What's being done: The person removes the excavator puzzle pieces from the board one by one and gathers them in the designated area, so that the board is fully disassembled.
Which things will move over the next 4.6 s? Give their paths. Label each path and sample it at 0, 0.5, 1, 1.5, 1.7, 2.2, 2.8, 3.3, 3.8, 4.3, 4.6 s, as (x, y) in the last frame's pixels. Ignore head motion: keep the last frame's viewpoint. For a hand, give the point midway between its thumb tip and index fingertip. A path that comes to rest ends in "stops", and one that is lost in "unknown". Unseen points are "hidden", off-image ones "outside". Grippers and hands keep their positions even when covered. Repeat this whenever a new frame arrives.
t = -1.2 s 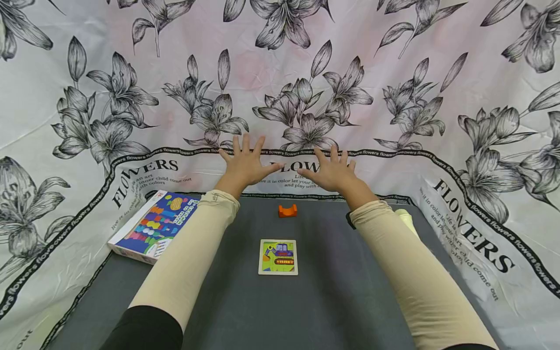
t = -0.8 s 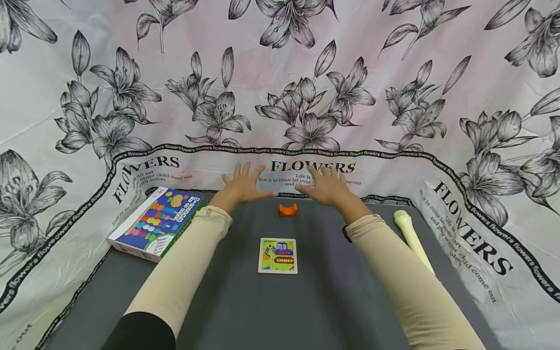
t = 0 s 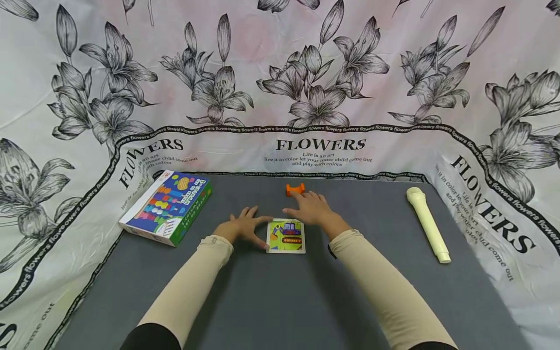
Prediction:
right hand: (291, 201) (285, 216) (279, 223) (279, 222) (279, 222) (277, 222) (277, 221) (276, 221) (276, 220) (275, 216) (283, 211)

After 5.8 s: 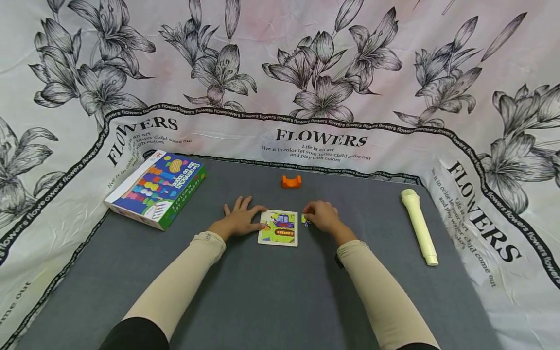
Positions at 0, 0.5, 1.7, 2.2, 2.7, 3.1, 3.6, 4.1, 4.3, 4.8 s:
green puzzle piece with purple cab window: (280, 219) (280, 219) (280, 219) (280, 219) (280, 219) (277, 215) (279, 212) (307, 213) (315, 216) (316, 219)
left hand: (271, 217) (269, 223) (271, 228) (274, 234) unknown
right hand: (308, 213) (307, 214) (282, 215) (280, 216) (279, 216) (280, 212) (282, 208) (309, 207) (318, 211) (320, 214)

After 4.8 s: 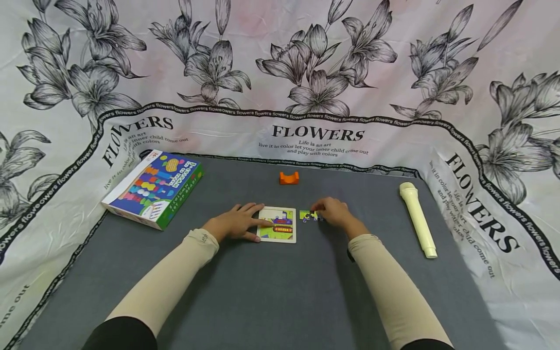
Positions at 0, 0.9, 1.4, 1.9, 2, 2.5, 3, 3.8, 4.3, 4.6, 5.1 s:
green and purple corner puzzle piece: (289, 215) (289, 215) (289, 215) (289, 215) (289, 215) (289, 213) (290, 211) (330, 214) stops
right hand: (318, 210) (292, 210) (288, 213) (288, 213) (288, 213) (288, 209) (292, 208) (332, 207) (332, 210) (332, 211) (321, 203)

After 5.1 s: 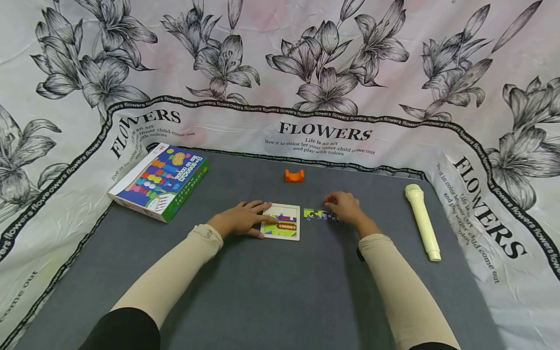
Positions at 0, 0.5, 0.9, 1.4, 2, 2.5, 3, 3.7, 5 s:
green puzzle piece with orange excavator bucket: hidden (270, 221) (270, 221) (270, 221) (270, 221) (270, 219) (272, 219) (286, 214) (308, 226)
right hand: (327, 202) (281, 212) (277, 217) (277, 217) (276, 216) (274, 214) (274, 215) (291, 211) (310, 221)

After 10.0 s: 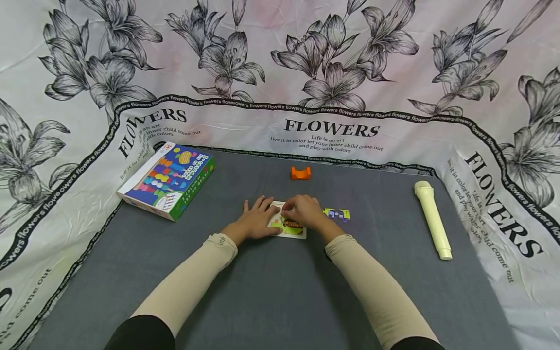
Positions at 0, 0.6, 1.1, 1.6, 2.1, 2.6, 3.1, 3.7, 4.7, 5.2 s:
purple and red puzzle piece: (288, 219) (288, 219) (289, 218) (289, 218) (289, 217) (288, 218) (288, 219) (288, 217) (296, 212) (330, 224)
right hand: (286, 211) (287, 211) (289, 210) (290, 210) (293, 211) (290, 216) (289, 221) (289, 221) (301, 206) (333, 217)

